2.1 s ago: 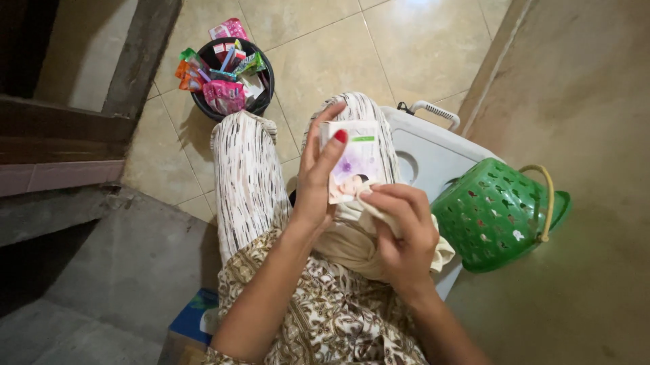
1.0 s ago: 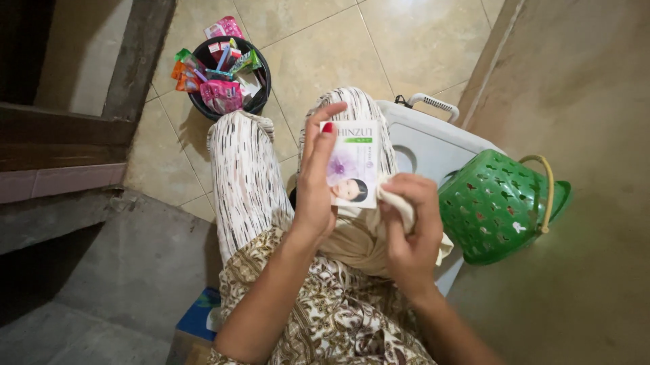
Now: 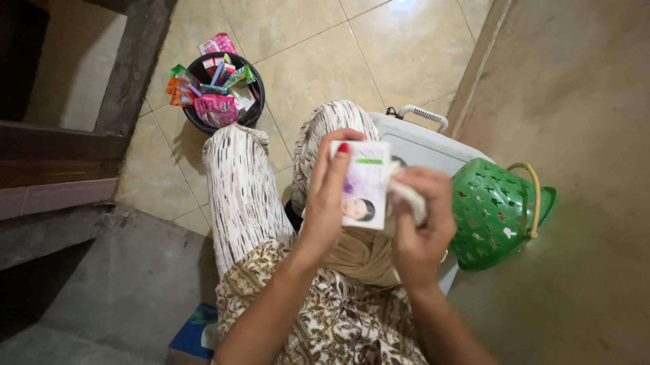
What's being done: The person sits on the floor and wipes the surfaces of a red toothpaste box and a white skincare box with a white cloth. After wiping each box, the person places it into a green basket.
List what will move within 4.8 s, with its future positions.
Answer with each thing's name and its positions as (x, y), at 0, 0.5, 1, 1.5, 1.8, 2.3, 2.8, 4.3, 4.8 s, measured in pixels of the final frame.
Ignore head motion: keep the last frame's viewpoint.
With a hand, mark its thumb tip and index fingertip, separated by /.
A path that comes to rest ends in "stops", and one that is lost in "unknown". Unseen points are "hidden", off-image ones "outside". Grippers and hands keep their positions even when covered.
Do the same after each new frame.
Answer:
white skincare box with purple flower: (362, 185) (372, 189) (368, 186) (372, 153) (368, 154) (368, 172) (376, 180) (381, 170) (370, 168)
off-white cloth: (378, 246) (381, 244) (379, 247) (373, 245) (375, 244) (390, 236) (374, 249) (390, 238) (371, 241)
left hand: (342, 150)/(358, 140) (346, 148)/(353, 116) (356, 150)/(383, 125) (331, 128)/(376, 128) (326, 131)/(375, 128) (396, 196)/(366, 130) (392, 198)/(385, 147) (390, 197)/(381, 142) (340, 135)/(361, 128)
right hand: (399, 193)/(404, 180) (403, 179)/(408, 167) (398, 179)/(400, 159) (380, 200)/(376, 184) (394, 191)/(393, 175) (444, 174)/(439, 153) (393, 186)/(382, 170) (413, 145)/(406, 127) (380, 190)/(370, 170)

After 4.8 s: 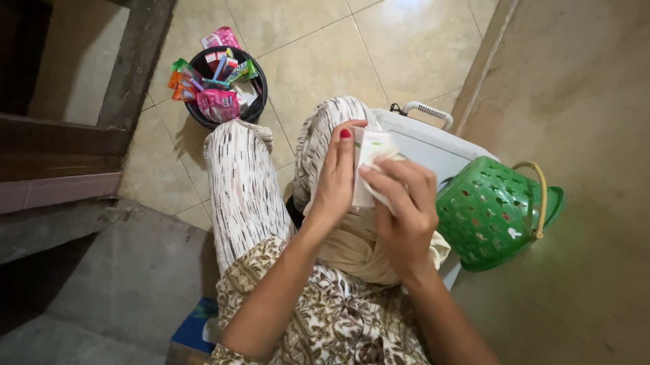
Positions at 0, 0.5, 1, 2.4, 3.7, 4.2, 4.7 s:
white skincare box with purple flower: (371, 165) (368, 174) (341, 154) (367, 167) (359, 152) (370, 155) (366, 173)
off-white cloth: (371, 239) (386, 233) (373, 234) (372, 234) (366, 236) stops
left hand: (340, 132)/(362, 124) (354, 143)/(361, 133) (315, 128)/(347, 120) (352, 138)/(374, 103) (333, 129)/(343, 115) (352, 132)/(362, 121) (361, 142)/(365, 129)
right hand: (380, 188)/(370, 168) (417, 146)/(418, 125) (405, 194)/(392, 172) (397, 160)/(390, 136) (375, 193)/(361, 180) (390, 183)/(372, 169) (384, 177)/(371, 161)

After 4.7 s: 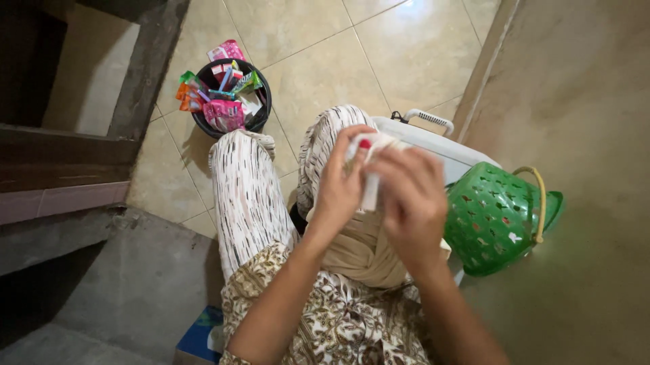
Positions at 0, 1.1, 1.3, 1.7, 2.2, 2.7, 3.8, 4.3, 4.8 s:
white skincare box with purple flower: (370, 177) (375, 151) (342, 159) (362, 165) (374, 185) (371, 170) (372, 173) (370, 173) (368, 170)
left hand: (365, 147)/(369, 134) (347, 134)/(366, 133) (315, 133)/(349, 132) (335, 137)/(375, 130) (363, 158)/(379, 136) (377, 182)/(378, 146) (370, 181)/(385, 138) (375, 180)/(381, 138) (374, 178)/(378, 137)
right hand: (388, 181)/(375, 165) (367, 202)/(361, 195) (411, 183)/(406, 170) (416, 168)/(413, 153) (408, 172)/(399, 158) (377, 194)/(369, 175) (391, 175)/(383, 160) (389, 171)/(381, 154) (390, 172)/(376, 152)

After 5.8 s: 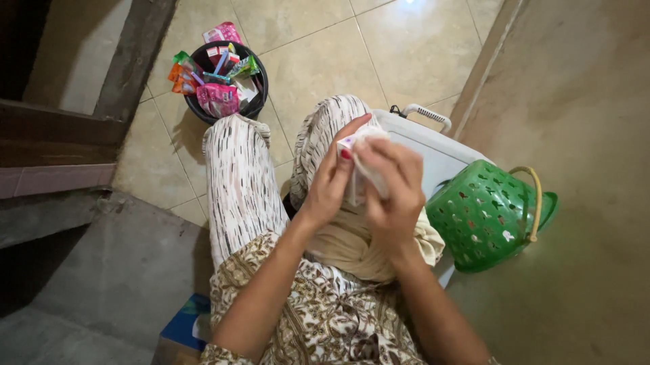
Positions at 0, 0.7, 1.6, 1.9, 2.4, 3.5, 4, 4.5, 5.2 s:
white skincare box with purple flower: (355, 167) (363, 162) (373, 178) (375, 177) (376, 176) (359, 177) (360, 181) stops
off-white cloth: (364, 237) (361, 239) (369, 240) (369, 242) (368, 243) (374, 242) (374, 245) (372, 247) (367, 251)
left hand: (345, 150)/(361, 116) (325, 130)/(369, 128) (346, 144)/(377, 137) (349, 142)/(380, 136) (345, 140)/(378, 137) (346, 140)/(378, 142) (347, 143)/(378, 144) (346, 147)/(378, 144) (335, 146)/(370, 141)
right hand: (374, 175)/(363, 153) (370, 193)/(362, 178) (395, 165)/(389, 146) (395, 169)/(389, 149) (393, 172)/(388, 150) (401, 188)/(393, 171) (401, 180)/(399, 162) (401, 188)/(401, 170) (398, 177)/(400, 168)

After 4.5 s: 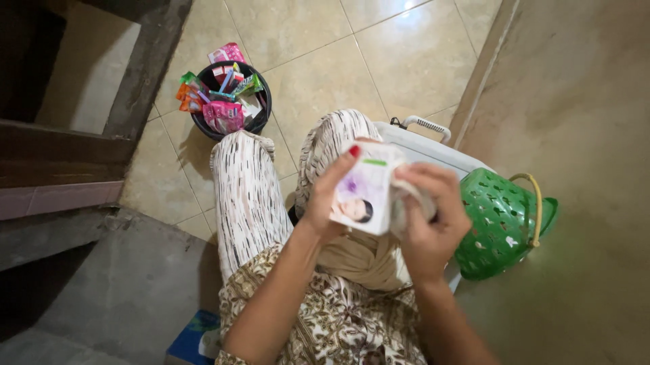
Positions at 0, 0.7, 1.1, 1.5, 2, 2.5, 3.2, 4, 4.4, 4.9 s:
white skincare box with purple flower: (364, 188) (365, 188) (334, 167) (329, 158) (365, 174) (351, 176) (371, 192) (615, 250) (648, 265) (526, 200)
off-white cloth: (378, 251) (373, 256) (366, 243) (359, 250) (363, 252) (360, 248) (374, 250) (399, 241) stops
green plastic basket with yellow handle: (501, 223) (501, 223) (501, 223) (501, 223) (501, 223) (501, 223) (501, 223) (501, 223) (501, 223) outside
left hand: (350, 153)/(382, 150) (339, 152)/(374, 147) (283, 155)/(320, 127) (289, 156)/(301, 132) (339, 145)/(369, 136) (347, 143)/(367, 141) (360, 155)/(368, 148) (641, 266)/(602, 190) (609, 265)/outside (507, 214)/(539, 177)
right hand: (404, 192)/(404, 175) (401, 182)/(403, 172) (374, 224)/(382, 214) (364, 219)/(361, 207) (373, 209)/(364, 188) (370, 221)/(361, 202) (402, 187)/(406, 164) (586, 301)/(601, 273) (646, 284)/outside (501, 213)/(547, 192)

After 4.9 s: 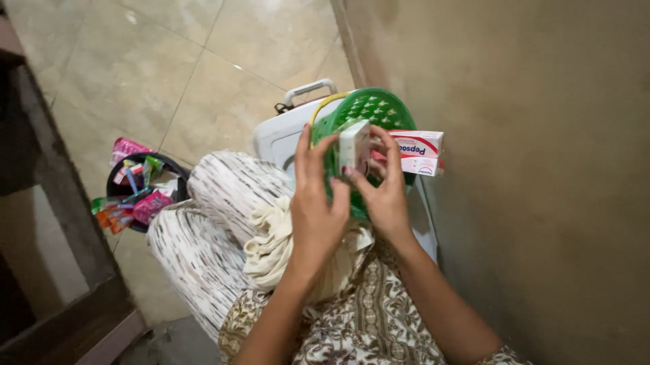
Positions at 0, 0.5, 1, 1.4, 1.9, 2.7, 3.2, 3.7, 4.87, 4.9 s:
white skincare box with purple flower: (354, 150) (341, 152) (352, 156) (350, 162) (346, 169) (346, 169) (346, 169) (346, 169) hidden hidden
off-white cloth: (289, 251) (289, 251) (289, 251) (289, 251) (289, 251) (289, 251) (289, 251) (289, 251) (257, 204) (256, 202)
green plastic basket with yellow handle: (366, 150) (359, 155) (367, 148) (365, 152) (367, 153) (370, 154) (369, 159) (381, 156) stops
red and white Pepsodent toothpaste box: (408, 152) (408, 152) (373, 130) (383, 110) (398, 117) (376, 134) (380, 127) (357, 143) hidden hidden
red and white Pepsodent toothpaste box: hidden (405, 160) (405, 160) (405, 160) (405, 160) (384, 153) (385, 150) (369, 161) hidden hidden
left hand: (334, 180)/(329, 134) (321, 194)/(291, 146) (336, 174)/(335, 123) (361, 145)/(372, 101) (360, 144)/(385, 106) (313, 148)/(312, 102) (315, 159)/(312, 101) (298, 155)/(284, 108) (172, 193)/(181, 191) (171, 196)/(180, 193)
right hand: (347, 173)/(372, 128) (338, 173)/(344, 139) (359, 171)/(358, 152) (369, 193)/(364, 183) (409, 136)/(431, 94) (392, 149)/(398, 118) (408, 138)/(418, 104) (299, 166)/(290, 143) (144, 175)/(144, 172) (148, 175)/(148, 173)

